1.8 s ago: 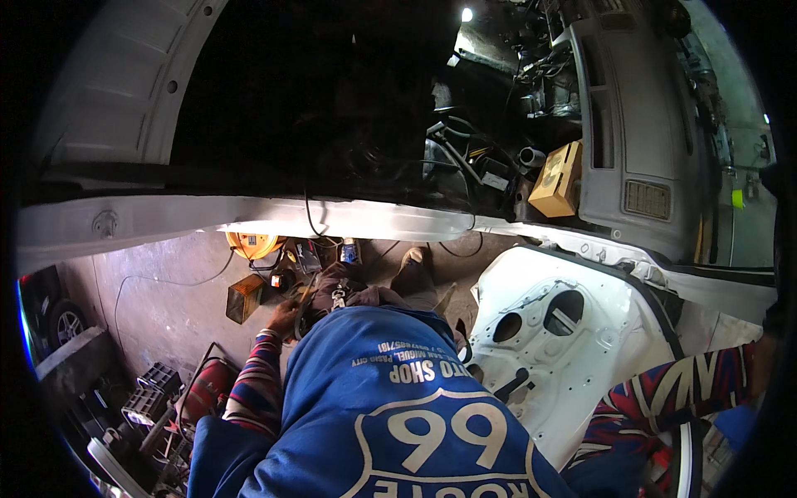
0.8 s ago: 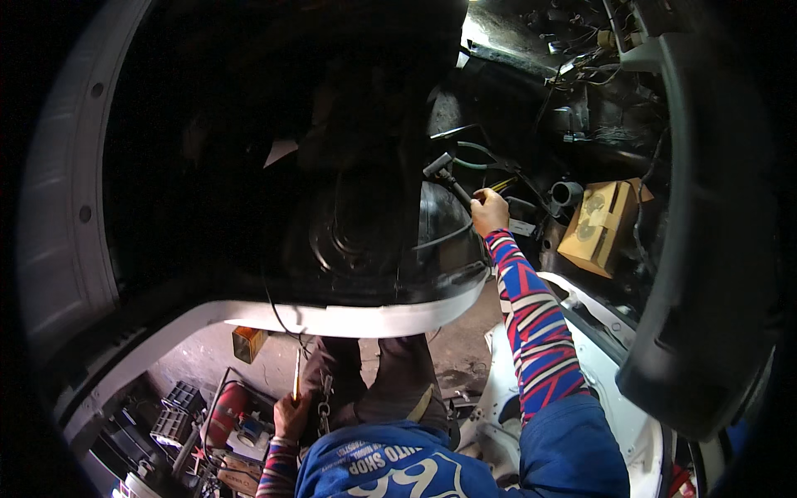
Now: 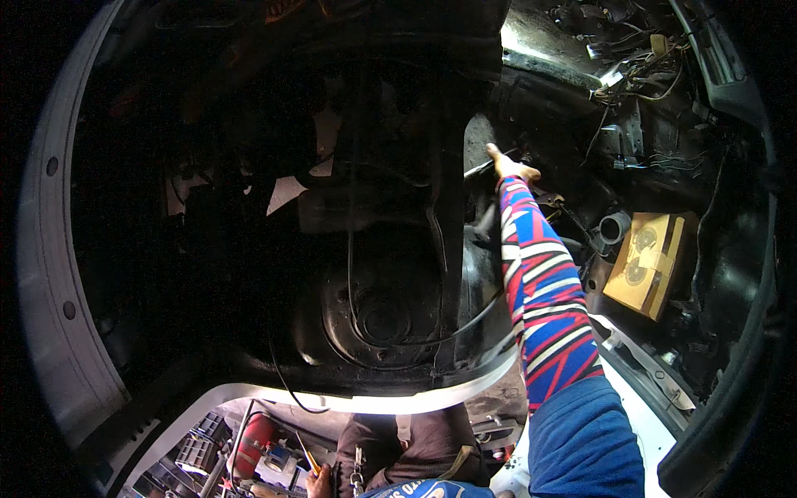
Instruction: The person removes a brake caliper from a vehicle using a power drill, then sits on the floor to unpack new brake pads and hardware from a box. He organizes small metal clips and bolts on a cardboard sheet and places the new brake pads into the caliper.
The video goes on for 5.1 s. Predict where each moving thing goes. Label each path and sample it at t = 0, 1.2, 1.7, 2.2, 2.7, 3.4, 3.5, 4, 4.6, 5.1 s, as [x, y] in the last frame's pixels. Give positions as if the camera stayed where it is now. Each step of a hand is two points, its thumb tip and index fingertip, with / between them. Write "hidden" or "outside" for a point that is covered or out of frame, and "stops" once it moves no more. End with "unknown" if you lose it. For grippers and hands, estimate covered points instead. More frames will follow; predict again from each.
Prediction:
hammer with dark handle: hidden outside outside outside [472, 396] [186, 374] [209, 377] [539, 330] [610, 450] outside
yellow-handled screwdriver: [310, 461] [316, 445] [203, 487] [138, 420] [132, 285] [132, 255] [166, 241] [507, 356] [581, 459] [566, 479]
green-handled pliers: hidden outside outside outside [141, 332] [175, 339] [218, 355] [456, 388] [574, 484] [540, 497]
L-shaped metal socket wrench: [483, 166] outside hidden hidden hidden hidden hidden hidden hidden hidden
orange and black power drill: hidden outside outside outside outside outside outside outside outside [220, 430]
left hand: [326, 461]/[335, 472] [348, 456]/[340, 419] outside/[289, 494] [224, 468]/[232, 453] [173, 314]/[205, 306] [213, 330]/[245, 306] [278, 340]/[279, 304] [287, 127]/[293, 150] [337, 16]/[277, 28] [286, 489]/[201, 373]
right hand: [492, 150]/[536, 175] outside outside outside/[417, 472] [451, 430]/[447, 275] [289, 406]/[313, 296] [238, 415]/[260, 288] [472, 342]/[466, 296] [573, 437]/[582, 418] [559, 464]/[575, 430]

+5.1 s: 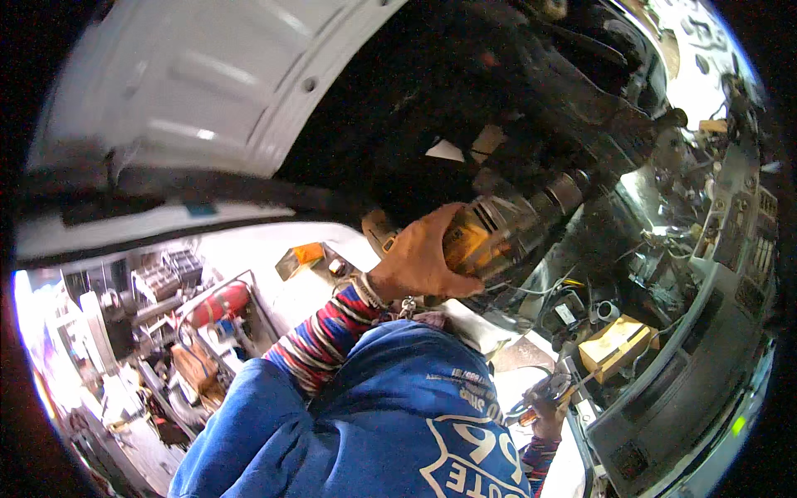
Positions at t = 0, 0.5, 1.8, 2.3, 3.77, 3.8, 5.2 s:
hammer with dark handle: [543, 398] [471, 371] [271, 323] [279, 383] [243, 243] [252, 239] [308, 230]
yellow-handled screwdriver: [529, 415] hidden hidden hidden hidden hidden [301, 238]
L-shaped metal socket wrench: hidden hidden hidden hidden [242, 218] [251, 213] [308, 228]
orange and black power drill: [486, 234] [294, 359] [147, 431] [131, 340] [183, 236] [187, 233] [268, 243]
left hand: [475, 284]/[462, 208] [258, 422]/[299, 345] [152, 432]/[140, 417] [121, 353]/[133, 324] [189, 248]/[184, 234] [194, 243]/[186, 230] [287, 260]/[282, 249]
right hand: [533, 396]/[549, 381] [470, 376]/[476, 364] [297, 334]/[285, 320] [289, 394]/[299, 385] [246, 236]/[247, 232] [254, 230]/[255, 226] [313, 235]/[312, 231]

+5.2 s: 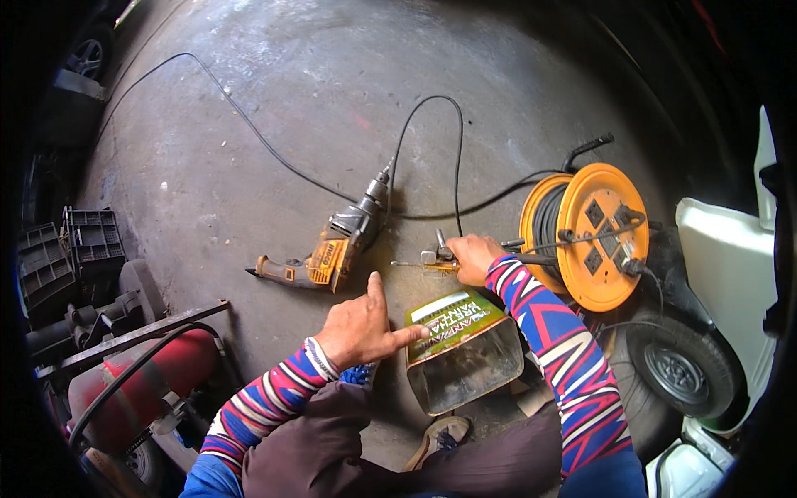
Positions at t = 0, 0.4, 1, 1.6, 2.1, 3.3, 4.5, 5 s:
hammer with dark handle: [473, 254] [460, 248] [453, 242] stops
yellow-handled screwdriver: [430, 265] [433, 249] stops
L-shaped metal socket wrench: [442, 244] [441, 233] [440, 214] stops
rectangular open tin can: [462, 351] [456, 343] [432, 327] [498, 362] stops
small orange and white carton: [541, 358] [541, 358] [541, 358] [541, 358] hidden [573, 391] [504, 403] [504, 403]
black plastic handle bezel: hidden hidden hidden hidden hidden [623, 381] [583, 369] [578, 376]
left hand: [425, 336]/[370, 287] [399, 343]/[408, 319] [382, 310]/[399, 293] [543, 333]/[552, 307] [522, 353]/[546, 347] [569, 406]/[582, 370] [486, 377]/[491, 362] [501, 362]/[529, 329]
right hand: [462, 265]/[454, 254] [445, 259]/[447, 246] [534, 303]/[530, 282] [638, 355]/[645, 346] [619, 360]/[613, 360] [637, 383]/[617, 363] [587, 369]/[576, 352] [585, 370]/[577, 362]

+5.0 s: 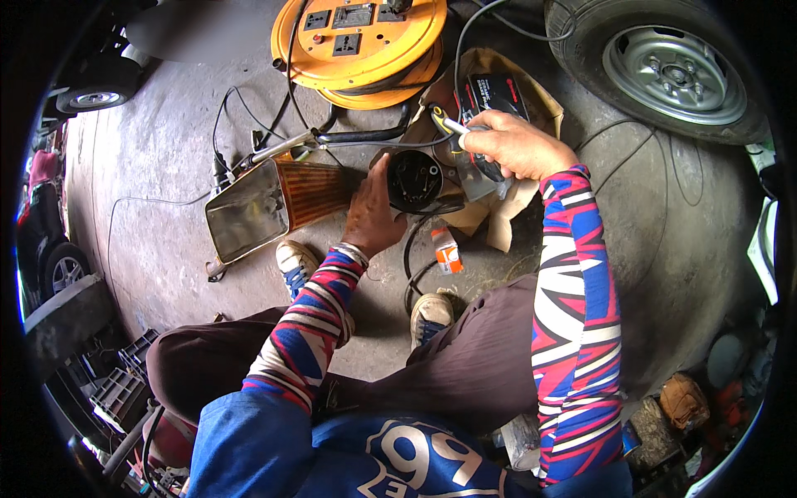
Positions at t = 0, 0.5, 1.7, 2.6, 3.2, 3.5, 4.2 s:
round black metal cup: [412, 179] [423, 186] [223, 249] [205, 232] [191, 253] [172, 219] [147, 449]
black plastic handle bezel: [479, 156] [476, 152] [256, 158] [282, 115] [228, 130] [202, 197] [182, 307]
left hand: [403, 208]/[386, 153] [393, 187]/[387, 169] [170, 254]/[211, 217] [222, 230]/[190, 248] [144, 261]/[186, 221] [141, 263]/[179, 231] [182, 439]/[144, 444]
right hand: [462, 140]/[472, 143] [470, 149]/[477, 132] [274, 139]/[275, 145] [291, 100]/[304, 110] [243, 132]/[254, 122] [211, 142]/[200, 160] [149, 275]/[160, 276]

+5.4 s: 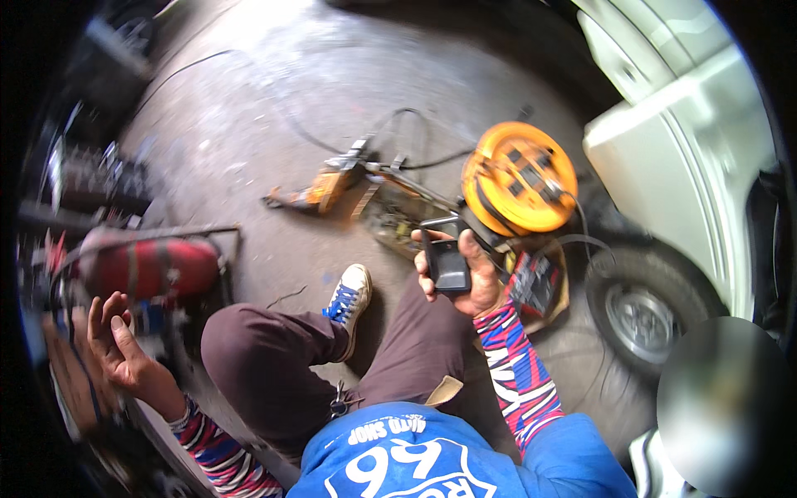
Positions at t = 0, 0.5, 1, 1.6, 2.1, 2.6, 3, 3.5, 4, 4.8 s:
black plastic handle bezel: [446, 263] [514, 366] [508, 360] [508, 360] hidden hidden hidden hidden hidden hidden
black and red lidded cardboard box: [533, 284] [533, 284] [536, 276] [539, 295] [542, 298] [536, 300] [537, 323] [527, 333] [520, 332] [508, 332]
small clear plastic parts bag: hidden hidden hidden [529, 283] [530, 282] [531, 281] [493, 286] [475, 295] [483, 303] [494, 315]
silver lock cylinder with keys: hidden hidden hidden hidden hidden hidden [532, 322] [523, 336] [516, 336] [504, 337]
left hand: [116, 328]/[103, 307] [462, 253]/[482, 229] [447, 312]/[469, 287] [443, 286]/[448, 272] [527, 288]/[539, 281] [527, 279]/[523, 277] [499, 285]/[499, 283] [481, 316]/[486, 304] [492, 312]/[497, 311] [497, 313]/[504, 312]
right hand: [470, 235]/[421, 239] [492, 369]/[505, 372] [514, 285]/[559, 282] [557, 325]/[561, 317] [537, 307]/[566, 310] [537, 313]/[548, 311] [539, 342]/[548, 336] [534, 347]/[540, 343] [528, 341]/[534, 337] [519, 339]/[523, 335]

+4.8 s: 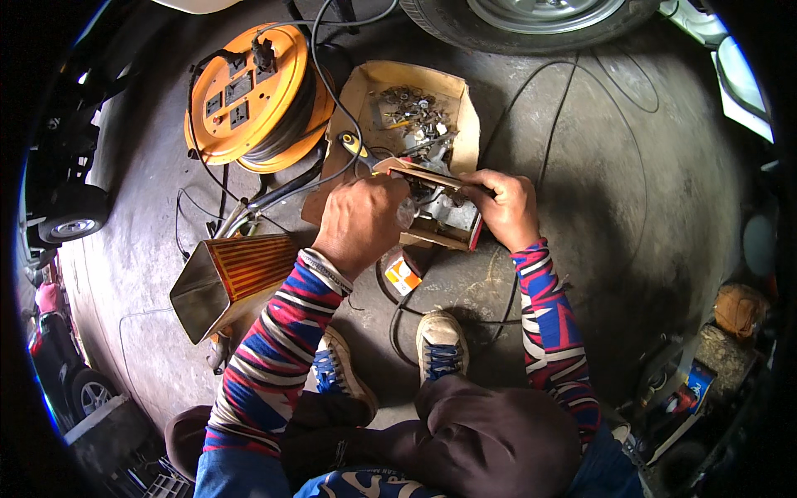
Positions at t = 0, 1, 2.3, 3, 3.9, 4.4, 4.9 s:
black and red lidded cardboard box: [436, 205] [409, 196] [400, 184] stops
small clear plastic parts bag: [403, 212] [359, 203] [354, 296] [354, 267] [321, 233] [220, 282] [308, 287]
silver lock cylinder with keys: [451, 209] [423, 189] [460, 177] [460, 193] [374, 190] [367, 176] [268, 242]
left hand: [391, 211]/[398, 197] [363, 206]/[356, 190] [359, 299]/[353, 291] [368, 274]/[363, 272] [317, 252]/[292, 188] [211, 296]/[197, 271] [291, 288]/[280, 264]
right hand: [468, 188]/[466, 177] [439, 169]/[428, 156] [484, 153]/[461, 166] [475, 165]/[456, 179] [381, 172]/[375, 172] [390, 109]/[364, 122] [263, 229]/[246, 211]

